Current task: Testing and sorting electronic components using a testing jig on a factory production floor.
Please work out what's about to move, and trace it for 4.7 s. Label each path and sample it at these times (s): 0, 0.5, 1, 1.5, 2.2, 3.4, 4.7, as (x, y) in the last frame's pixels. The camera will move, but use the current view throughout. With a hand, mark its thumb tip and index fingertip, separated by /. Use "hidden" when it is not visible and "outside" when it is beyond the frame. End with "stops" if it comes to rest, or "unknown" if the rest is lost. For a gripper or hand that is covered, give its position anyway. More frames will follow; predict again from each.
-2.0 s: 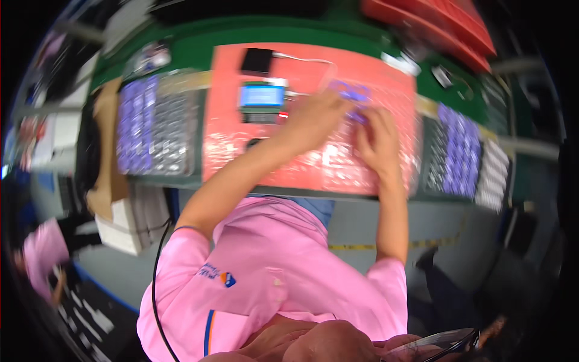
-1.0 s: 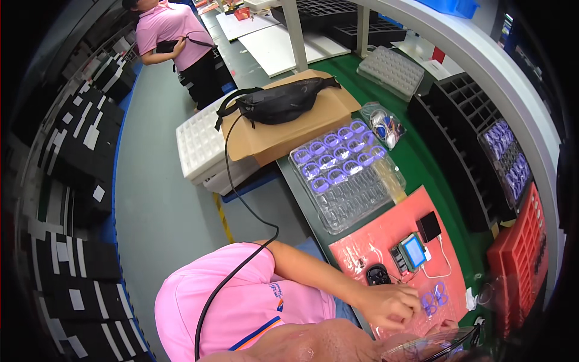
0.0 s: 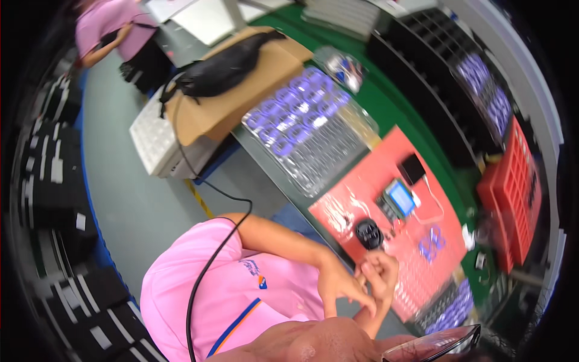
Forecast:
purple ear-hook earbud: (282, 148) (282, 148) (282, 148) (284, 148) (287, 148) (345, 215) (341, 212)
left hand: (323, 326)/(369, 320) (295, 305)/(363, 314) (333, 316)/(360, 303) (297, 159)/(298, 154) (280, 147)/(284, 141) (338, 207)/(343, 203) (333, 204)/(339, 200)
right hand: (365, 262)/(362, 263) (355, 265)/(352, 265) (369, 257)/(363, 252) (375, 252)/(382, 245) (366, 251)/(377, 245) (370, 250)/(375, 250) (469, 283)/(472, 283)

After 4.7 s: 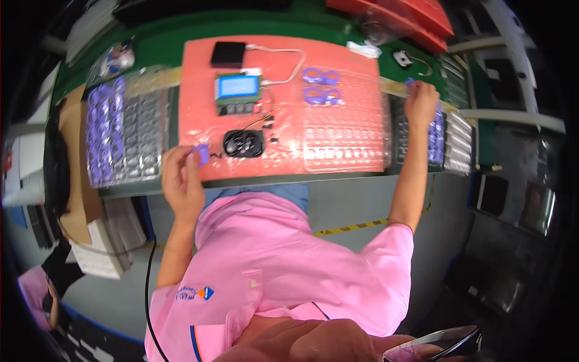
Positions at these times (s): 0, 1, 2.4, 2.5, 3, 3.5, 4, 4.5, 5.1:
purple ear-hook earbud: (202, 154) (240, 145) (240, 147) (241, 148) (233, 142) (309, 121) (324, 120) (317, 115) (317, 115)
purple ear-hook earbud: (411, 84) (253, 142) (252, 142) (253, 142) (257, 141) (335, 116) stops
purple ear-hook earbud: hidden hidden hidden hidden hidden hidden hidden (415, 94) (411, 83)
left hand: (191, 156)/(191, 147) (244, 152)/(239, 133) (246, 156)/(241, 135) (247, 156)/(242, 135) (238, 151)/(236, 136) (299, 127)/(308, 113) (317, 132)/(324, 118) (176, 115)/(174, 107) (109, 127)/(107, 120)
right hand: (414, 85)/(416, 83) (257, 144)/(257, 131) (253, 147)/(254, 134) (253, 148)/(255, 135) (261, 145)/(266, 130) (339, 128)/(337, 117) (345, 128)/(342, 117) (422, 94)/(421, 87) (418, 87)/(420, 83)

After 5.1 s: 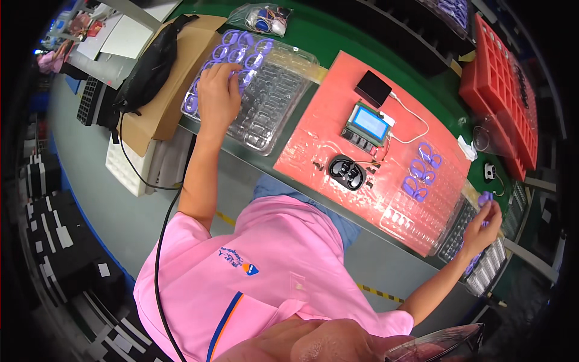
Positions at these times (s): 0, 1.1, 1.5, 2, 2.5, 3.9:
purple ear-hook earbud: (242, 80) (344, 169) (343, 170) (342, 171) (345, 173) (360, 179)
purple ear-hook earbud: (485, 198) (355, 178) (355, 176) (354, 175) (353, 175) (402, 202)
left hand: (234, 75)/(236, 67) (336, 163)/(342, 156) (338, 176)/(346, 163) (337, 179)/(346, 162) (337, 180)/(348, 163) (352, 184)/(363, 172)
right hand: (488, 204)/(491, 202) (362, 186)/(367, 176) (355, 179)/(359, 169) (353, 176)/(357, 168) (352, 177)/(356, 169) (391, 207)/(401, 202)

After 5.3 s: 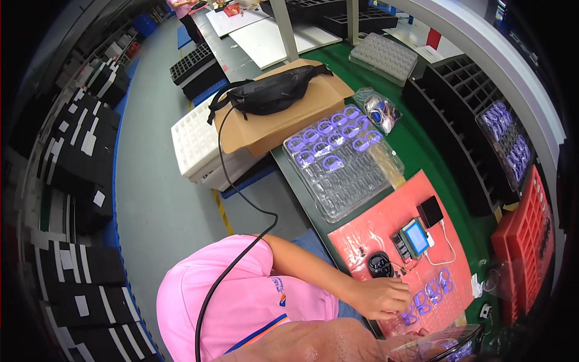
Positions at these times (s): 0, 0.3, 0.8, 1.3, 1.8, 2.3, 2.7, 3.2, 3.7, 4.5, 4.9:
purple ear-hook earbud: (332, 164) (332, 164) (332, 164) (332, 164) (332, 164) (332, 164) (332, 164) (337, 157) (367, 219) (381, 262) (378, 263)
purple ear-hook earbud: hidden hidden hidden hidden hidden hidden hidden hidden (458, 350) (382, 271) (379, 270)
left hand: (393, 316)/(396, 310) (383, 310)/(380, 307) (373, 323)/(373, 320) (357, 331)/(374, 324) (331, 340)/(355, 336) (320, 325)/(344, 322) (331, 163)/(335, 158) (330, 149)/(333, 141) (357, 209)/(361, 204) (372, 256)/(380, 250) (368, 267)/(381, 259)
right hand: (418, 332)/(415, 333) (416, 320)/(417, 321) (424, 304)/(424, 302) (394, 307)/(387, 290) (386, 309)/(368, 296) (371, 290)/(361, 288) (382, 307)/(382, 305) outside (462, 351)/(464, 351) (386, 277)/(393, 273) (376, 271)/(386, 266)

